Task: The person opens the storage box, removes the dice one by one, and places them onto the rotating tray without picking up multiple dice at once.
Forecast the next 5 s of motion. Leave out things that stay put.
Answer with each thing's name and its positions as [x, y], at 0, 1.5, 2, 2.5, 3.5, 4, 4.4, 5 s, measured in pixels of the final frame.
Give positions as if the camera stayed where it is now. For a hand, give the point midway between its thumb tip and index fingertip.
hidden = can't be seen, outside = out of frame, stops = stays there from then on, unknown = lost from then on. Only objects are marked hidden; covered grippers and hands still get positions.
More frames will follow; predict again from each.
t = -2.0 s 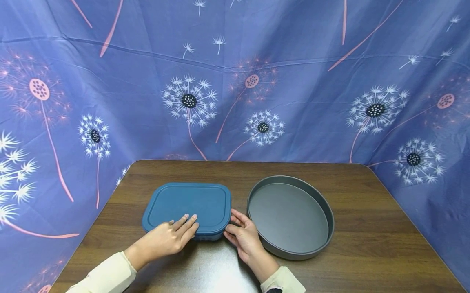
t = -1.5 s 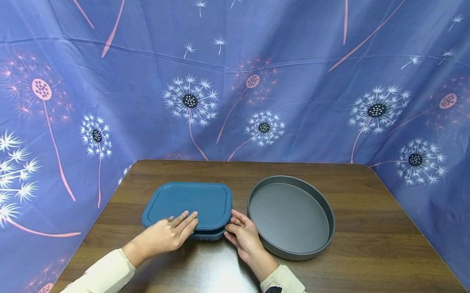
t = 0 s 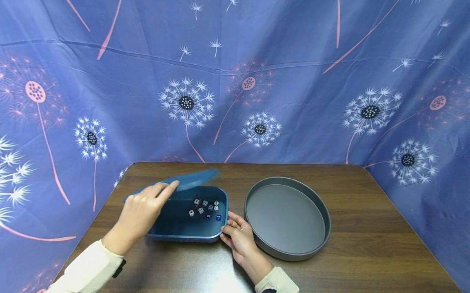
blue plastic box lid: [173, 185] [122, 213] [123, 217] [124, 217] [126, 216] [125, 216] stops
left hand: [172, 187] [107, 196] [107, 207] unknown
right hand: [228, 222] [229, 222] [228, 222] [228, 222] [228, 222] [228, 221] [230, 223] [272, 196]

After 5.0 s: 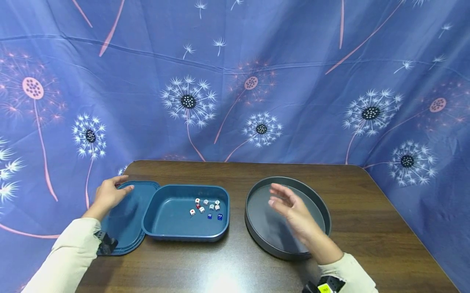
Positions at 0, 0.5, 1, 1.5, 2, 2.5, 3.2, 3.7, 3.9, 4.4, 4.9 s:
left hand: [131, 183] [166, 183] [182, 191] [183, 194] [182, 195] [187, 201] [192, 208] [191, 211] [191, 214] [194, 217] [196, 217]
right hand: [275, 196] [324, 196] [330, 206] [329, 208] [330, 211] stops

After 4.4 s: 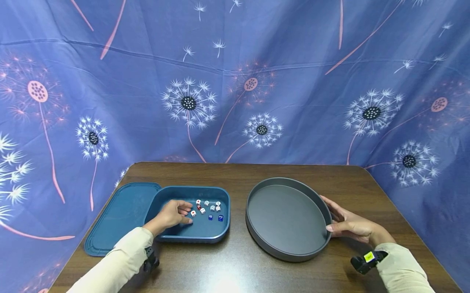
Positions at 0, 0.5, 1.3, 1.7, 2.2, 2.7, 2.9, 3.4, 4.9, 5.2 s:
white die: [193, 213] [193, 213] [193, 213] [192, 212] [193, 209] [208, 193] [218, 190] [240, 194] [278, 217] [280, 218]
left hand: [194, 217] [196, 217] [197, 218] [197, 218] [198, 214] [214, 198] [223, 195] [246, 199] [285, 221] [287, 222]

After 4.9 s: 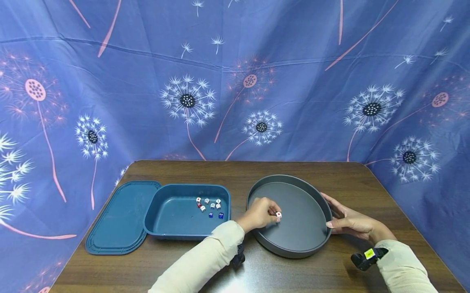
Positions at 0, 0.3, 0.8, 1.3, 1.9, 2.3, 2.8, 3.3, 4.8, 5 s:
left hand: [285, 218] [287, 219] [286, 214] [273, 203] [245, 196] [226, 199] [215, 209] [212, 217] stops

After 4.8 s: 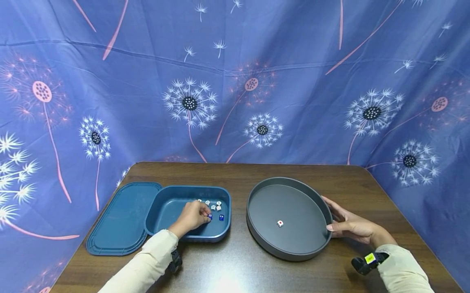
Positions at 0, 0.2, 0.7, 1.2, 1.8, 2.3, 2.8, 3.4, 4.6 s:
small blue die: [210, 216] [209, 214] [222, 204] [249, 200] [275, 205] [279, 210] [279, 213] hidden [278, 217]
left hand: [213, 221] [212, 218] [226, 207] [255, 205] [280, 208] [284, 213] [284, 217] [283, 214] [238, 201]

